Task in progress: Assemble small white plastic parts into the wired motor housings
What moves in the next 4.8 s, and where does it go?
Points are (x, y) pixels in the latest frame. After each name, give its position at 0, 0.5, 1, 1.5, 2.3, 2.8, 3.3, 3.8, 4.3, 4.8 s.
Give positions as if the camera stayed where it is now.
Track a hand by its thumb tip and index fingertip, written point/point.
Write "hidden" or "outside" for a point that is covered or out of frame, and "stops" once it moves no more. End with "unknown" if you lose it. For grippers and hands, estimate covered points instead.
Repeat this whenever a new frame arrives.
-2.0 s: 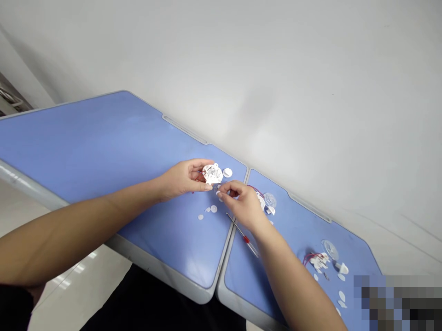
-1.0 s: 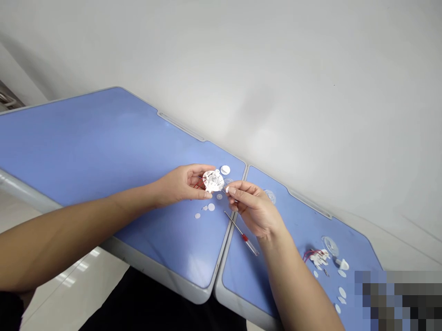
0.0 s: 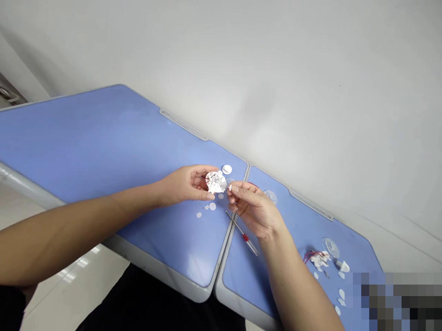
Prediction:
right hand: (231, 187)/(231, 191) (231, 187)/(231, 191) (232, 188)/(232, 183) (230, 190)/(230, 185) (223, 193)/(224, 186) (231, 188)/(232, 182) (223, 191)/(223, 185) stops

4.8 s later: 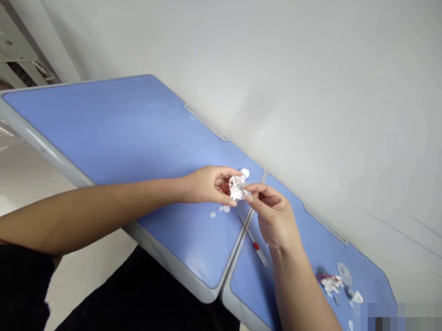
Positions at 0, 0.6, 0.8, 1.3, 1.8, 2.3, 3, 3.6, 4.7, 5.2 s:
small white plastic gear: (246, 192) (244, 194) (243, 194) (243, 194) (243, 195) (244, 194) (248, 193) (247, 194) (258, 193) (245, 196)
right hand: (246, 194)/(246, 190) (244, 196)/(244, 191) (243, 198)/(243, 191) (243, 198)/(242, 192) (243, 198)/(242, 193) (243, 198)/(242, 193) (248, 199)/(246, 191) (246, 199)/(244, 193) (257, 194)/(254, 190) (246, 200)/(242, 193)

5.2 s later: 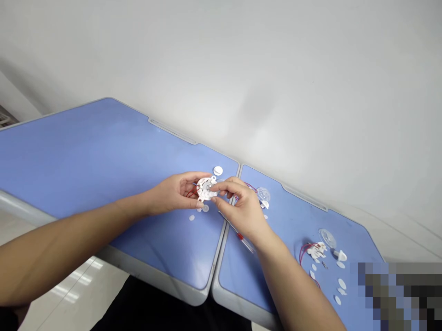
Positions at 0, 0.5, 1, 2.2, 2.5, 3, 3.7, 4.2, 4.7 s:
small white plastic gear: (213, 194) (213, 194) (214, 194) (222, 188) (223, 189) (222, 188) (221, 188) (219, 189) (228, 184)
right hand: (215, 197)/(210, 192) (215, 197)/(210, 194) (217, 198)/(211, 194) (221, 191)/(220, 189) (221, 190)/(223, 189) (220, 190)/(221, 189) (220, 191)/(220, 189) (219, 193)/(216, 189) (228, 188)/(230, 182)

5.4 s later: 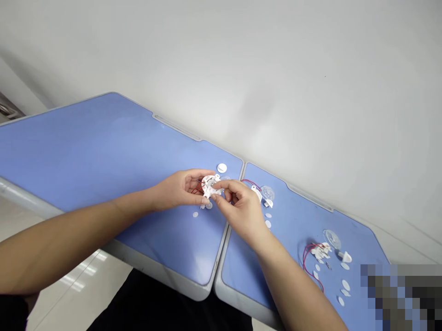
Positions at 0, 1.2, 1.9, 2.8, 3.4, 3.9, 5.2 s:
right hand: (215, 196)/(212, 191) (220, 194)/(219, 189) (221, 189)/(220, 188) (218, 191)/(218, 188) (219, 191)/(219, 188) (219, 190)/(219, 187) (217, 193)/(216, 193)

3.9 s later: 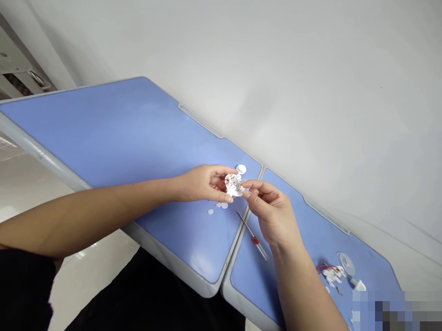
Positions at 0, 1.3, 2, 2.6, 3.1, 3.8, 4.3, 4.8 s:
small white plastic gear: (242, 188) (238, 192) (247, 195) (256, 197) (257, 193) (256, 191) stops
right hand: (244, 190)/(242, 187) (240, 193)/(238, 192) (256, 205)/(251, 189) (251, 197)/(252, 189) (255, 192)/(253, 188) (257, 189)/(257, 186) (257, 189)/(254, 184) (254, 189)/(253, 184)

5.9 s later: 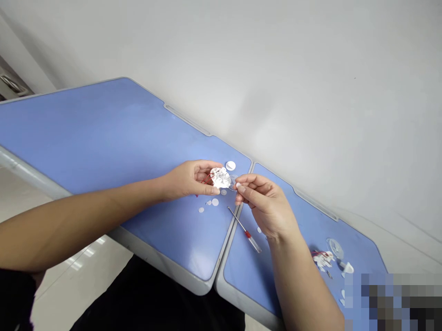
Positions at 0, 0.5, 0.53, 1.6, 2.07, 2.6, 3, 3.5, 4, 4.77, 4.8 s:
white wired motor housing: (220, 177) (221, 179) (221, 179) (221, 180) (221, 179) (221, 183) (220, 183) (220, 177) (217, 171) (211, 154) (209, 155)
small white plastic gear: (238, 185) (236, 184) (235, 184) (238, 183) (233, 185) (228, 187) (229, 187) (200, 216) hidden hidden hidden
left hand: (221, 194)/(226, 169) (221, 196)/(227, 171) (221, 197)/(227, 171) (221, 197)/(226, 171) (222, 195)/(227, 171) (222, 200)/(229, 177) (221, 202)/(229, 175) (223, 194)/(228, 171) (223, 187)/(222, 162) (217, 171)/(215, 146) (216, 172)/(214, 146)
right hand: (237, 186)/(237, 182) (237, 187)/(231, 183) (236, 188)/(231, 183) (237, 184)/(237, 183) (242, 183)/(239, 179) (230, 191)/(226, 187) (229, 191)/(226, 188) (229, 190)/(227, 193) (200, 234)/(196, 241) outside outside

